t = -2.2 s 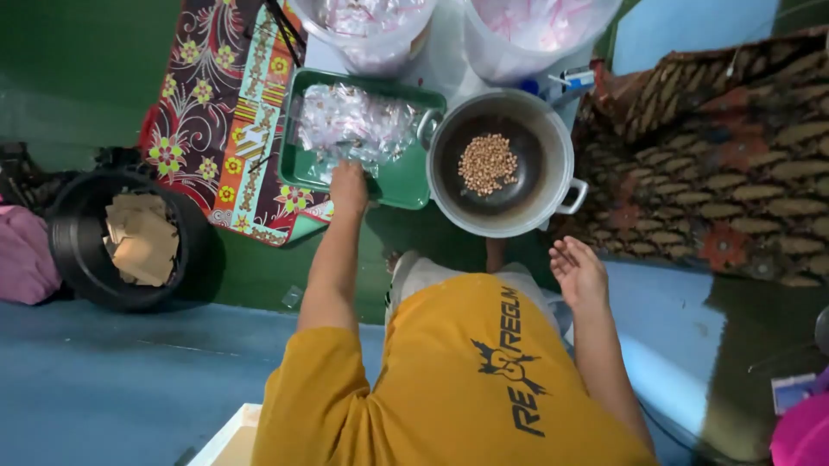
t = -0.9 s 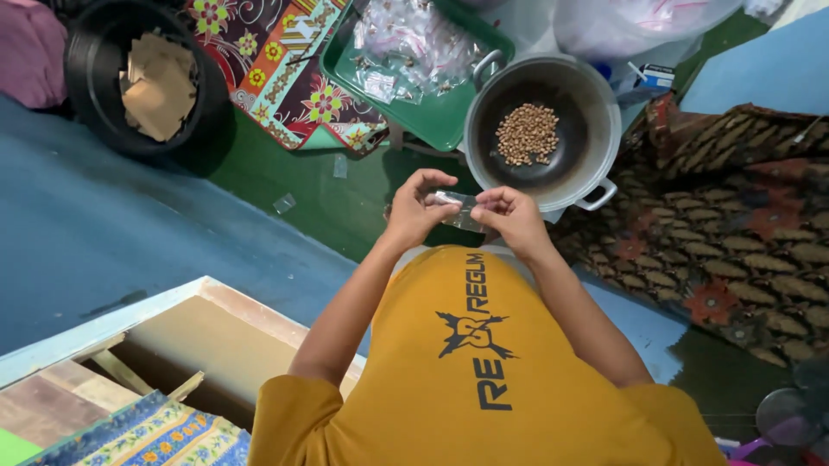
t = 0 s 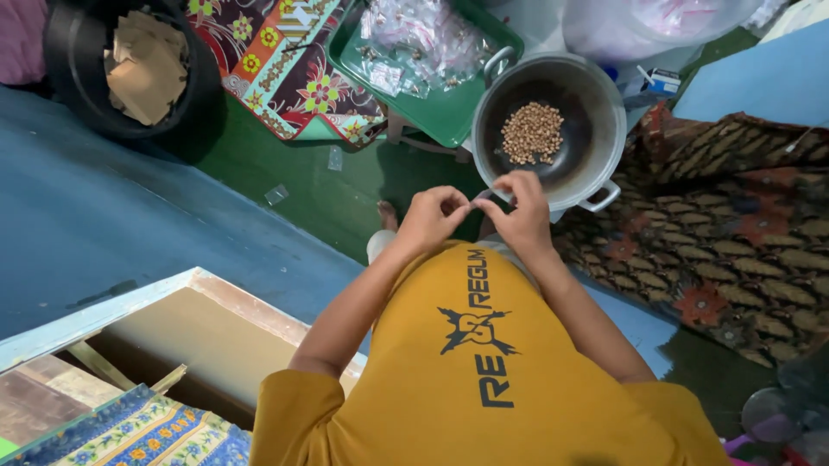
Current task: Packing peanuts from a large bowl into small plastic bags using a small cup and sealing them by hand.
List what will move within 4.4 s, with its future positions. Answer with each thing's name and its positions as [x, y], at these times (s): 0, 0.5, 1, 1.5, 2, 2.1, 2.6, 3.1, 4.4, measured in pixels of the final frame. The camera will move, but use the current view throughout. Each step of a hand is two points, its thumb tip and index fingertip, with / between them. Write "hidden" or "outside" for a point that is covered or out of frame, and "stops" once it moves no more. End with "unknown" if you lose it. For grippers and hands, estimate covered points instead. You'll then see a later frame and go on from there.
small clear zip bag: [484, 198] [466, 196] [456, 192] [447, 191] [478, 177] [522, 144] [583, 120] hidden hidden
left hand: [466, 213]/[466, 210] [468, 213]/[463, 212] [444, 198]/[440, 204] [439, 196]/[445, 195] [452, 191]/[450, 178] [448, 192]/[446, 180] [440, 194]/[440, 186] [426, 187]/[426, 182] [444, 66]/[444, 68]
right hand: [474, 199]/[493, 185] [470, 204]/[469, 205] [461, 203]/[470, 210] [462, 196]/[482, 159] [512, 169]/[515, 163] [556, 145]/[559, 141] [609, 116]/[614, 109] [709, 70]/[705, 50] [539, 222]/[542, 215]

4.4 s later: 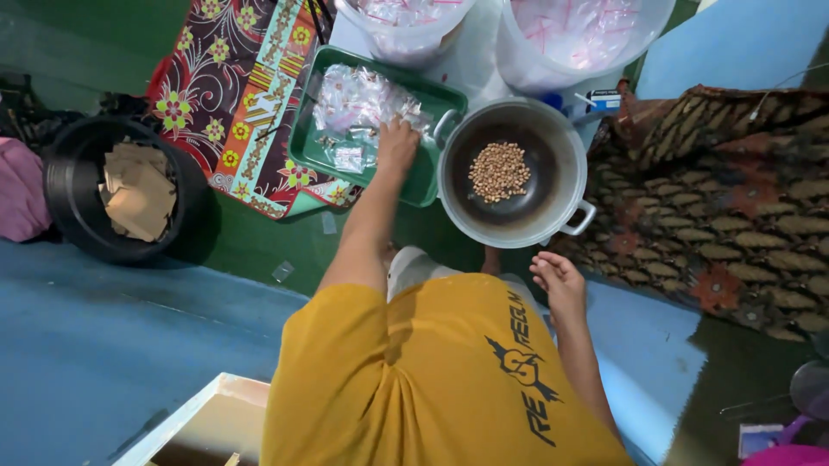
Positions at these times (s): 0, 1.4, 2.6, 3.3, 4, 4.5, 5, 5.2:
small clear zip bag: hidden [461, 255] [470, 262] [463, 262] [464, 255] [531, 176] [586, 128] hidden
left hand: [414, 134]/[414, 134] [449, 263]/[450, 259] [468, 273]/[469, 280] [456, 269]/[452, 263] [454, 263]/[448, 256] [439, 274]/[435, 271] [430, 275]/[426, 272] [425, 270]/[423, 265]
right hand: [542, 263]/[543, 254] [483, 262]/[483, 248] [475, 270]/[475, 266] [489, 253]/[481, 242] [487, 245]/[483, 238] [553, 172]/[555, 163] [609, 114]/[610, 114] [645, 104]/[634, 85]

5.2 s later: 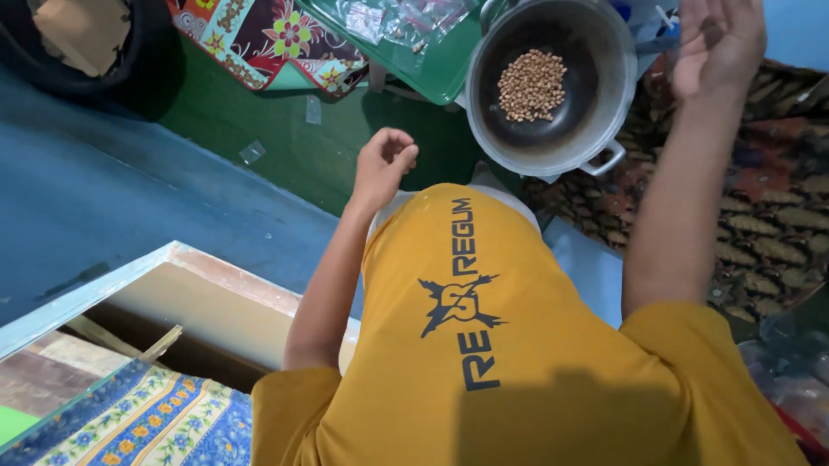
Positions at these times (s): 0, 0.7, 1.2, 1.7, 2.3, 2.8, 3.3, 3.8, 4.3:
small clear zip bag: hidden hidden hidden [482, 135] [487, 151] [544, 164] [556, 182] [457, 153] [524, 64]
left hand: [411, 152]/[409, 146] [410, 39]/outside [418, 18]/[414, 16] [466, 132]/[466, 129] [474, 170]/[469, 166] [538, 191]/[530, 187] [556, 187]/[542, 193] [448, 156]/[440, 165] [399, 158]/[397, 155]
right hand: outside [523, 166]/[524, 157] [509, 165]/[511, 156] [494, 155]/[507, 129] [504, 162]/[530, 130] [546, 180]/[540, 178] [567, 181]/[574, 185] [485, 142]/[478, 131] [561, 78]/[565, 69]

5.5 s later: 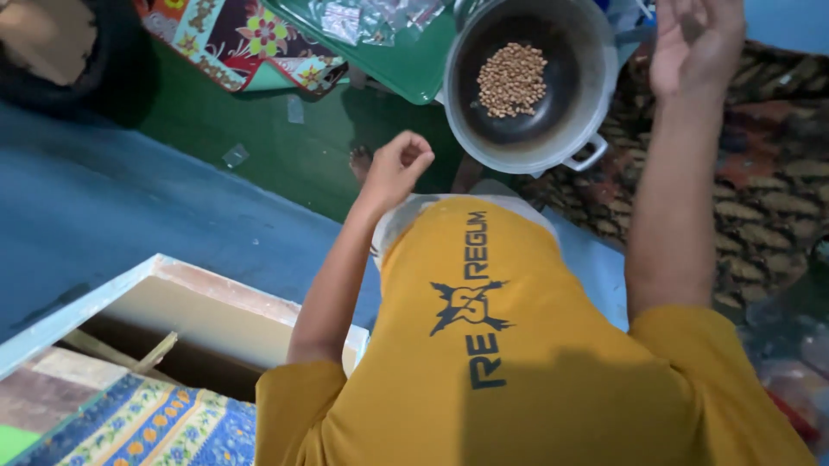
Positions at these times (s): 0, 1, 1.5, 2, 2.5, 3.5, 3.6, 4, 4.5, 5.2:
small clear zip bag: hidden hidden [456, 145] [423, 130] [414, 146] [430, 136] [436, 137] [435, 137] [436, 122] [519, 55]
left hand: [425, 155]/[423, 155] [395, 26]/[382, 27] [450, 127]/[440, 118] [409, 133]/[402, 129] [415, 152]/[413, 147] [432, 151]/[421, 151] [437, 149]/[426, 150] [436, 135]/[426, 150] [426, 137]/[434, 124] [392, 138]/[391, 127]

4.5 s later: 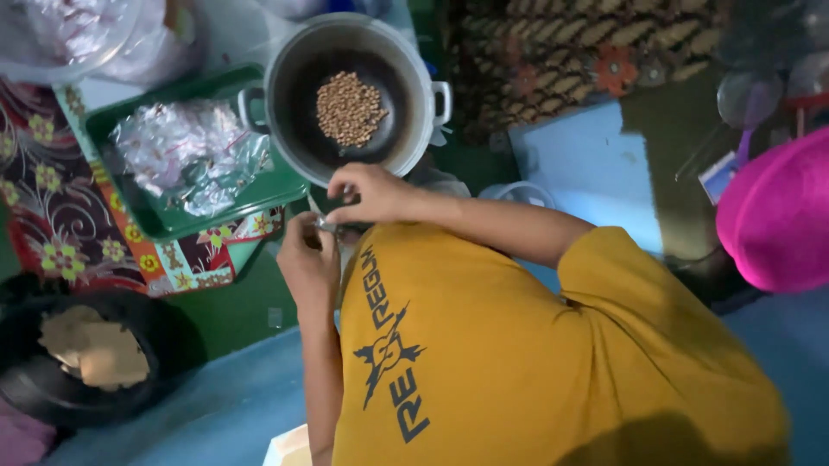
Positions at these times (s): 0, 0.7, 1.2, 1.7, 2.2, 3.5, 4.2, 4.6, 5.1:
small clear zip bag: [319, 215] [326, 113] [337, 106] [332, 98] hidden hidden hidden hidden hidden
small clear zip bag: hidden hidden hidden hidden hidden [179, 191] [255, 238] [295, 206] [310, 187]
left hand: [320, 233]/[316, 220] [302, 255]/[295, 249] [289, 278]/[282, 273] [283, 283]/[277, 278] [272, 266]/[268, 261] [183, 211]/[176, 203] [286, 246]/[278, 245] [302, 216]/[305, 219] [314, 205]/[322, 207]
right hand: [333, 218]/[333, 196] [347, 103]/[340, 97] [339, 95]/[335, 86] [336, 84]/[333, 77] outside [302, 224]/[292, 214] [271, 256]/[268, 243] [306, 202]/[301, 199] [325, 181]/[322, 181]

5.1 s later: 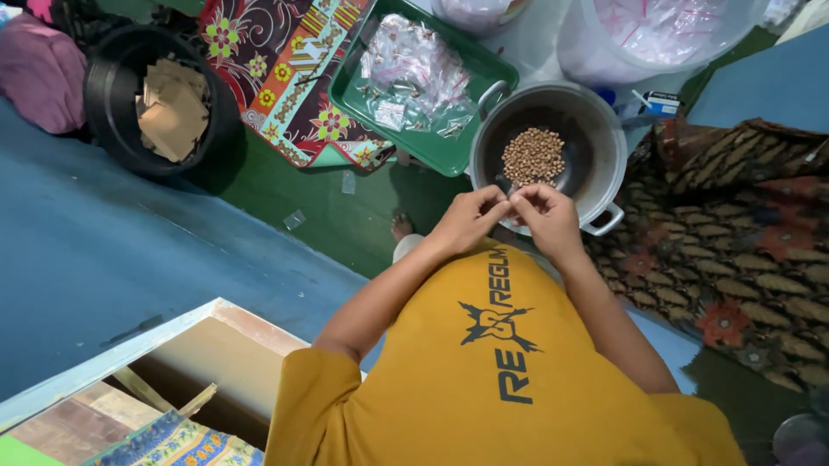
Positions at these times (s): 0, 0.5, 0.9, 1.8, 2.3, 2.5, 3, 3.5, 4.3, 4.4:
small clear zip bag: [508, 194] [473, 197] [461, 204] [472, 196] [520, 154] [534, 145] [571, 112] hidden hidden hidden
left hand: [503, 208]/[503, 214] [474, 216]/[470, 221] [455, 206]/[448, 217] [454, 201]/[446, 192] [449, 195]/[443, 189] [446, 201]/[442, 196] [441, 201]/[437, 199] [426, 173]/[424, 169] [441, 123]/[442, 124] [442, 125]/[441, 123]
right hand: [515, 200]/[513, 198] [482, 205]/[479, 204] [469, 211]/[478, 221] [494, 192]/[494, 188] [549, 153]/[552, 145] [549, 151]/[553, 142] [605, 129]/[609, 117] [655, 106]/[657, 83] [577, 206]/[577, 200] [564, 199]/[564, 193]

